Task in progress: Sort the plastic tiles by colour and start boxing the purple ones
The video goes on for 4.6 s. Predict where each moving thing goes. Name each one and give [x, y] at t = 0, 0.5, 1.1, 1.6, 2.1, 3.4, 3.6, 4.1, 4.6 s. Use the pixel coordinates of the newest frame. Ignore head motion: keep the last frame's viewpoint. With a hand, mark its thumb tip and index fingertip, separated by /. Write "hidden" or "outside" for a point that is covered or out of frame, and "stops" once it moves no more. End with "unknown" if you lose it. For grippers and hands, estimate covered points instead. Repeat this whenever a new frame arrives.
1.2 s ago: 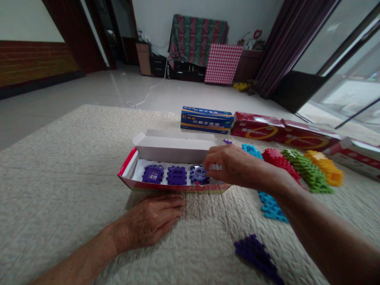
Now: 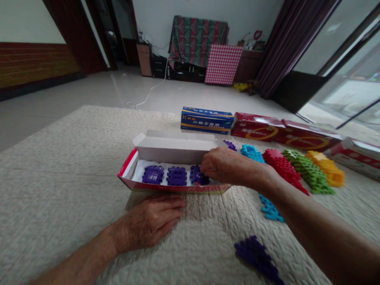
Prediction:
solid purple square tile: hidden [236, 173] [236, 176] [240, 182] [240, 190] [151, 169] [153, 174] stops
left hand: [175, 219]/[185, 215] [174, 218]/[185, 217] [174, 218]/[185, 215] [174, 218]/[185, 215] [173, 217]/[186, 216] [173, 221]/[185, 217] [173, 222]/[184, 218] [153, 224]/[167, 220] [140, 220]/[152, 217]
right hand: [209, 169]/[214, 178] [249, 167]/[243, 166] [234, 183]/[233, 169] [250, 180]/[243, 179] [246, 199]/[239, 189] [153, 178]/[150, 168] [158, 167]/[157, 161] [248, 162]/[245, 163] [234, 169]/[231, 164]

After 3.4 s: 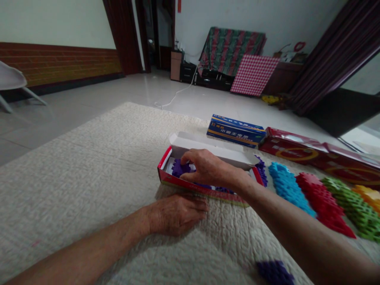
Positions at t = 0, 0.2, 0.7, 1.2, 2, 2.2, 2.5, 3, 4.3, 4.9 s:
purple open frame tile: hidden hidden [264, 180] [263, 181] [279, 175] [239, 169] [205, 175] [204, 178] stops
solid purple square tile: hidden hidden hidden hidden hidden hidden hidden [270, 183] [261, 182] [262, 181]
left hand: [196, 220]/[207, 219] [197, 221]/[207, 220] [179, 217]/[191, 218] [168, 211]/[179, 210] [165, 206]/[173, 209] [165, 205]/[172, 208] [165, 206]/[172, 208] [165, 205]/[170, 208] [162, 209]/[167, 213] [157, 196]/[144, 205]
right hand: [184, 176]/[182, 166] [193, 167]/[192, 161] [282, 181]/[277, 182] [262, 185]/[259, 179] [290, 172]/[287, 170] [249, 165]/[244, 165] [213, 169]/[210, 170] [273, 173]/[266, 174] [257, 189]/[258, 174] [255, 188]/[260, 174]

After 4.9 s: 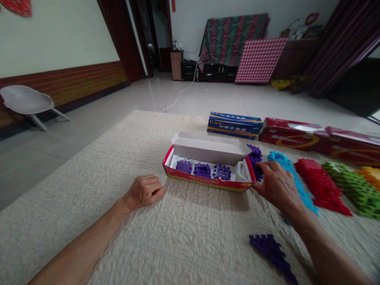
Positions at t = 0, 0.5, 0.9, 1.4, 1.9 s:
solid purple square tile: [258, 169] [269, 163] [211, 159] [217, 159] [224, 167]
left hand: [165, 187]/[155, 194] [155, 184]/[156, 190] stops
right hand: [251, 176]/[256, 164] [263, 167]/[267, 156] [212, 166]/[208, 153] [218, 167]/[214, 155] [228, 170]/[225, 161]

